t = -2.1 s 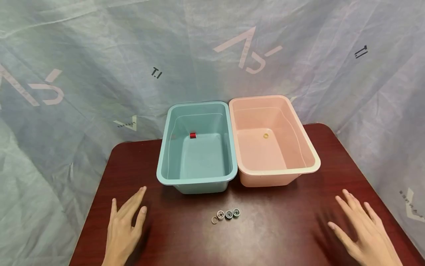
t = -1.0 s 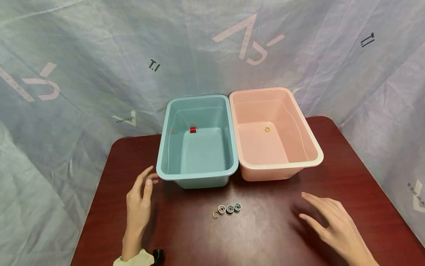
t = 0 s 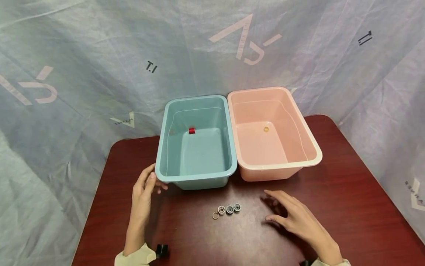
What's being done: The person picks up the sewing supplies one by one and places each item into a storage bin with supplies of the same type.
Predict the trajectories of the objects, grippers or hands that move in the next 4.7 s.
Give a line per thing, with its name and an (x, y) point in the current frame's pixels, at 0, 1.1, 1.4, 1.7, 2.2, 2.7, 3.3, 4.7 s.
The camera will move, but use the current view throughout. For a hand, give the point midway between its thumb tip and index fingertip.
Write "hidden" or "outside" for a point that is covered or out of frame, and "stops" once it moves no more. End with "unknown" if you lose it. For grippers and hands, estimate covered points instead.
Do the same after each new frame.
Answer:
green thread spool: (237, 208) (237, 208) (237, 208) (237, 208) (237, 208) (237, 208) (235, 203) (228, 177)
right hand: (266, 206) (252, 208) (247, 207) (243, 207) (237, 207) (238, 209) (236, 205) (229, 181)

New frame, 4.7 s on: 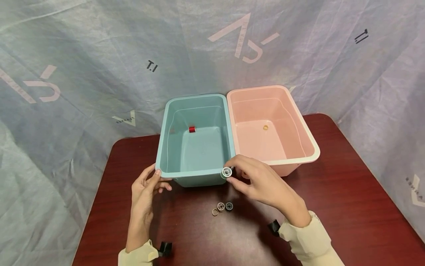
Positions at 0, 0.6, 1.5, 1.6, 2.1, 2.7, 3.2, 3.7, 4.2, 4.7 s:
green thread spool: (226, 173) (216, 161) (199, 142) (199, 141) (205, 161) stops
right hand: (227, 176) (216, 165) (199, 144) (199, 144) (200, 140) (200, 140) (200, 141) (204, 144) (206, 148) (208, 155)

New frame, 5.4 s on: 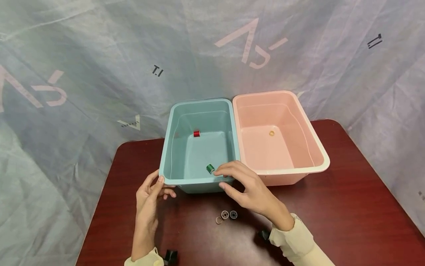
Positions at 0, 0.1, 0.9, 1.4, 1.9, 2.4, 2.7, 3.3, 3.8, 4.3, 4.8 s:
right hand: (217, 180) (218, 182) (225, 189) (232, 197) (233, 204) (233, 209) (234, 211) (234, 213) stops

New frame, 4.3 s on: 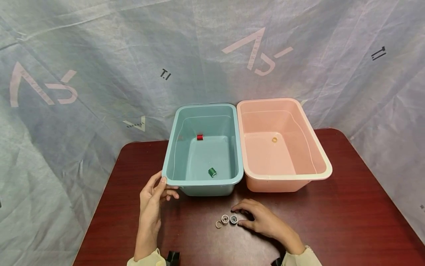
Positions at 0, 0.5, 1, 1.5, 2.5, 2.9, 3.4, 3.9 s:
dark blue thread spool: (234, 220) (234, 220) (234, 220) (234, 220) (232, 212) (230, 210) (223, 204) (218, 199)
right hand: (236, 218) (236, 220) (235, 222) (234, 222) (232, 216) (231, 213) (224, 207) (218, 201)

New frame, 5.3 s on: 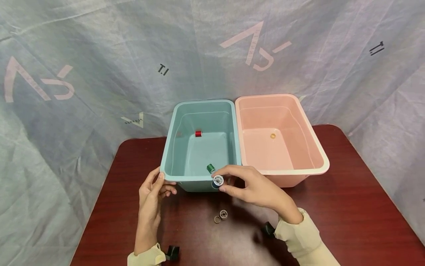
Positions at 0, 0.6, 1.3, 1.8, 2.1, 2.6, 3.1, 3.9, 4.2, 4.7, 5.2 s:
dark blue thread spool: (218, 182) (215, 164) (210, 147) (210, 138) (211, 132) (219, 133) stops
right hand: (217, 184) (215, 167) (209, 150) (209, 141) (210, 135) (215, 125) (214, 130) (218, 139) (218, 148) (219, 167) (223, 190)

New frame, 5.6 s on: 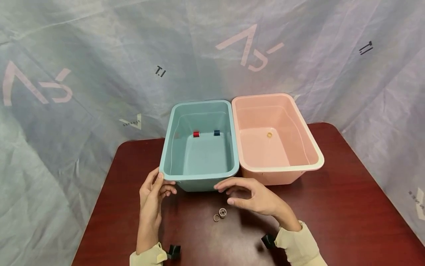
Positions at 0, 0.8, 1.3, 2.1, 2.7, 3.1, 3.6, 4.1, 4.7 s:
beige thread spool: (222, 213) (222, 213) (222, 213) (221, 211) (221, 210) (220, 207) (215, 199) (212, 197) (209, 199)
right hand: (224, 197) (222, 206) (221, 210) (222, 214) (221, 213) (221, 209) (216, 202) (213, 199) (210, 201)

